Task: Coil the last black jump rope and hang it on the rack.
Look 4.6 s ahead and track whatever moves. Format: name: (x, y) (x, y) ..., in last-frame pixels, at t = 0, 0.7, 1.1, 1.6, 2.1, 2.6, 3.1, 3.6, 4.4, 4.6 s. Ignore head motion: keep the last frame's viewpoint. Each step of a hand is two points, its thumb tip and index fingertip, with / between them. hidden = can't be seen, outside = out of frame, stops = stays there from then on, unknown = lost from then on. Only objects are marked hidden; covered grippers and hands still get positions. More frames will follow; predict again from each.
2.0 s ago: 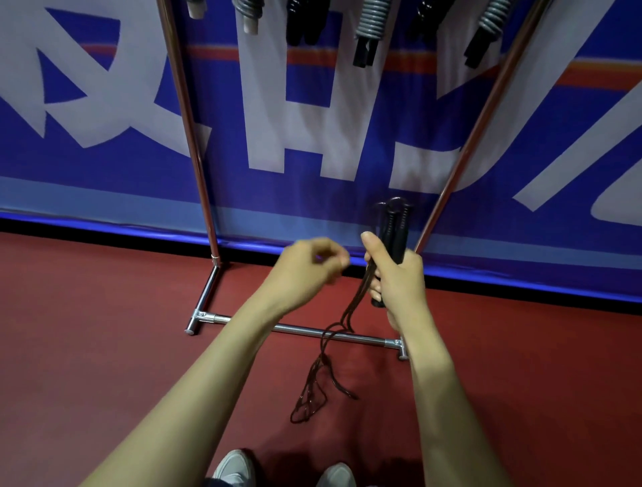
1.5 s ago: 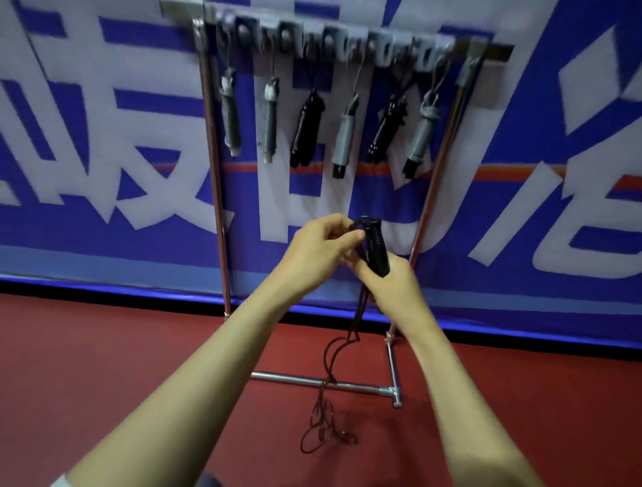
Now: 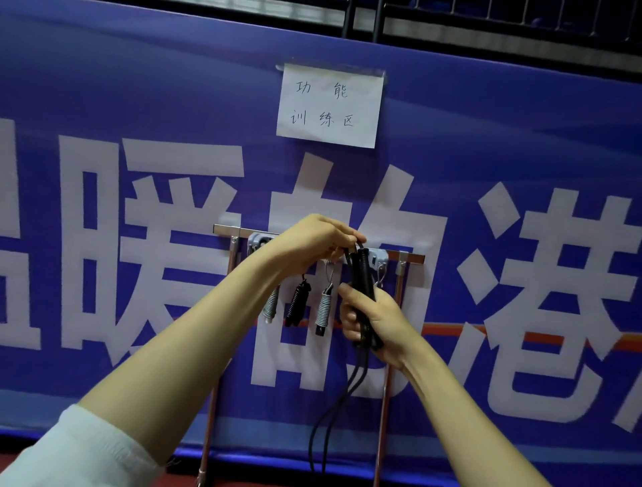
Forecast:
black jump rope: (362, 286) (358, 286) (349, 288) (345, 276) (364, 245) (359, 249) (318, 322) (341, 286) (350, 266) (349, 265)
left hand: (348, 243)/(363, 245) (343, 238)/(359, 237) (349, 231)/(356, 228) (337, 218)/(337, 214) (348, 288)/(346, 303) (345, 301)/(341, 321) (321, 302)/(314, 317) (337, 276)/(338, 281) (351, 273)/(356, 267) (340, 273)/(334, 280)
right hand: (337, 289)/(348, 299) (336, 284)/(348, 311) (329, 286)/(331, 308) (328, 274)/(330, 303) (350, 233)/(342, 269) (343, 246)/(349, 269) (319, 335)/(326, 330) (356, 293)/(354, 284) (354, 284)/(358, 266) (347, 277)/(349, 270)

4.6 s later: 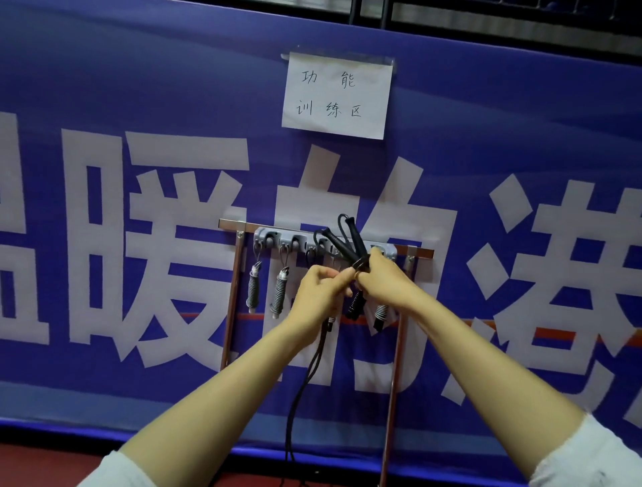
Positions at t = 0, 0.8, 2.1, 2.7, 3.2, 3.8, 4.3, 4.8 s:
black jump rope: (360, 261) (364, 255) (347, 276) (352, 281) (360, 290) (357, 291) (347, 343) (359, 289)
left hand: (352, 269)/(345, 276) (352, 282)/(357, 292) (351, 261)/(336, 286) (352, 275)/(353, 274) (357, 300)/(360, 295) (357, 310)/(359, 296) (341, 312)/(348, 308) (363, 291)/(353, 304)
right hand: (358, 273)/(360, 266) (352, 239)/(364, 260) (333, 288)/(344, 272) (340, 293)/(341, 281) (353, 299)/(359, 292) (347, 273)/(335, 293) (339, 335)/(350, 340) (349, 293)/(344, 263)

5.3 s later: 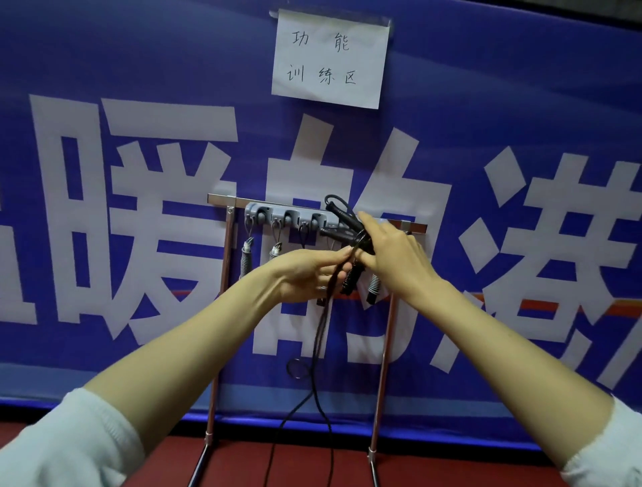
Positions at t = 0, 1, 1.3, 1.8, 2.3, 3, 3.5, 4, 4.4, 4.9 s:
black jump rope: (361, 241) (365, 248) (374, 252) (363, 284) (365, 275) (377, 243) (378, 245) (382, 240) (371, 247) (375, 252)
left hand: (356, 252)/(358, 264) (362, 257)/(366, 242) (363, 262)/(366, 257) (344, 279)/(353, 276) (363, 266)/(350, 281) (365, 253)/(361, 255) (367, 251)/(371, 242) (378, 229)/(393, 225) (369, 234)/(377, 231) (373, 236)/(384, 239)
right hand: (354, 245)/(357, 207) (352, 241)/(360, 257) (371, 228)/(361, 261) (357, 264)/(363, 302) (351, 283)/(355, 268) (366, 247)/(375, 207) (359, 246)/(365, 252) (391, 215)/(354, 226) (376, 223)/(351, 236) (367, 243)/(356, 250)

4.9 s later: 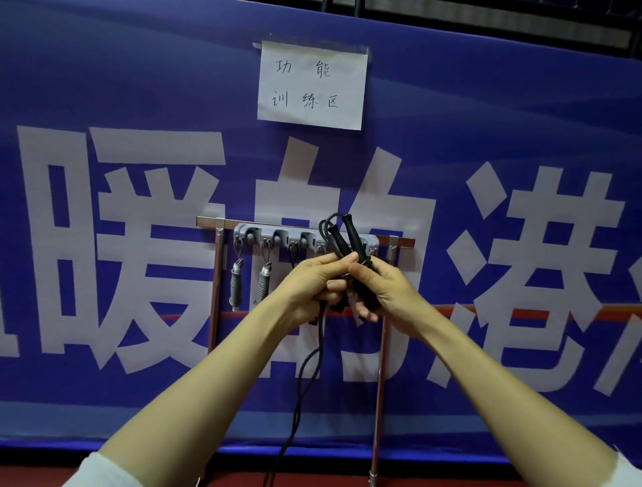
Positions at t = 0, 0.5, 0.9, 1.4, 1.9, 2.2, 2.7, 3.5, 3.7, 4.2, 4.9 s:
black jump rope: (358, 271) (347, 272) (357, 281) (351, 280) (345, 301) (335, 353) (345, 288) (350, 289) (343, 295) (351, 285) (356, 285)
left hand: (356, 256)/(367, 258) (351, 261)/(342, 270) (346, 279)/(357, 280) (334, 299)/(336, 310) (321, 313)/(325, 311) (325, 321)/(321, 314) (337, 288)/(347, 307) (342, 287)/(346, 308) (332, 291)/(336, 310) (341, 289)/(347, 288) (348, 322)/(357, 329)
right hand: (350, 264)/(341, 270) (344, 250)/(340, 283) (356, 254)/(347, 292) (343, 254)/(337, 289) (338, 273)/(327, 316) (317, 340)/(327, 373) (336, 297)/(343, 265) (343, 292)/(358, 280) (324, 314)/(346, 284) (345, 262)/(346, 288) (348, 268)/(351, 282)

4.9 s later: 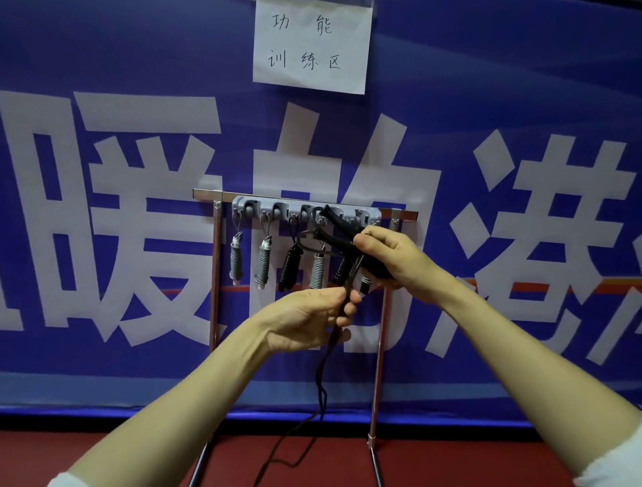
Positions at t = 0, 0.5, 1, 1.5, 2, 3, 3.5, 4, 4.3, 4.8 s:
black jump rope: (361, 255) (344, 316) (348, 257) (348, 255) (356, 259) (358, 255) (349, 248) (359, 249) stops
left hand: (353, 292)/(362, 299) (329, 295)/(339, 291) (332, 247)/(349, 273) (353, 276)/(360, 276) (348, 259)/(348, 253) (344, 250)/(346, 243) (342, 262)/(352, 274) (341, 260)/(353, 266) (350, 255)/(354, 263) (345, 243)/(345, 267)
right hand: (353, 238)/(356, 252) (326, 304)/(339, 330) (342, 261)/(348, 239) (345, 259)/(341, 226) (345, 258)/(345, 237) (345, 256)/(343, 234) (343, 254)/(344, 218) (349, 259)/(345, 246) (354, 253)/(351, 265) (355, 226)/(349, 262)

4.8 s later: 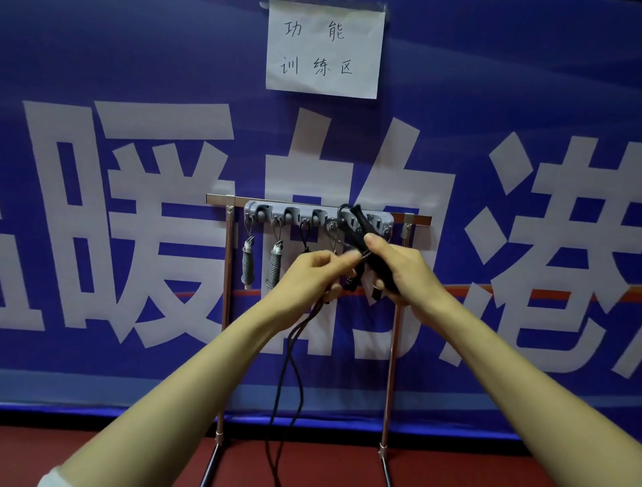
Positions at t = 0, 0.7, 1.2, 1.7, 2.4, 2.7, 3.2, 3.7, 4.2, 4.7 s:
black jump rope: (372, 256) (360, 298) (358, 277) (362, 254) (371, 255) (371, 237) (367, 249) (373, 255) (377, 253) (364, 287)
left hand: (356, 249)/(357, 274) (344, 299)/(352, 296) (348, 255)/(353, 251) (354, 258)/(372, 269) (362, 253)/(362, 270) (351, 246)/(366, 264) (346, 261)/(355, 257) (360, 250)/(366, 249) (369, 287)/(377, 296) (336, 282)/(346, 283)
right hand: (367, 232)/(361, 269) (343, 275)/(347, 317) (343, 286)/(343, 283) (360, 266)/(360, 234) (360, 257)/(369, 232) (368, 242)/(376, 215) (353, 259)/(360, 232) (363, 231)/(367, 276) (368, 229)/(374, 272) (349, 270)/(364, 303)

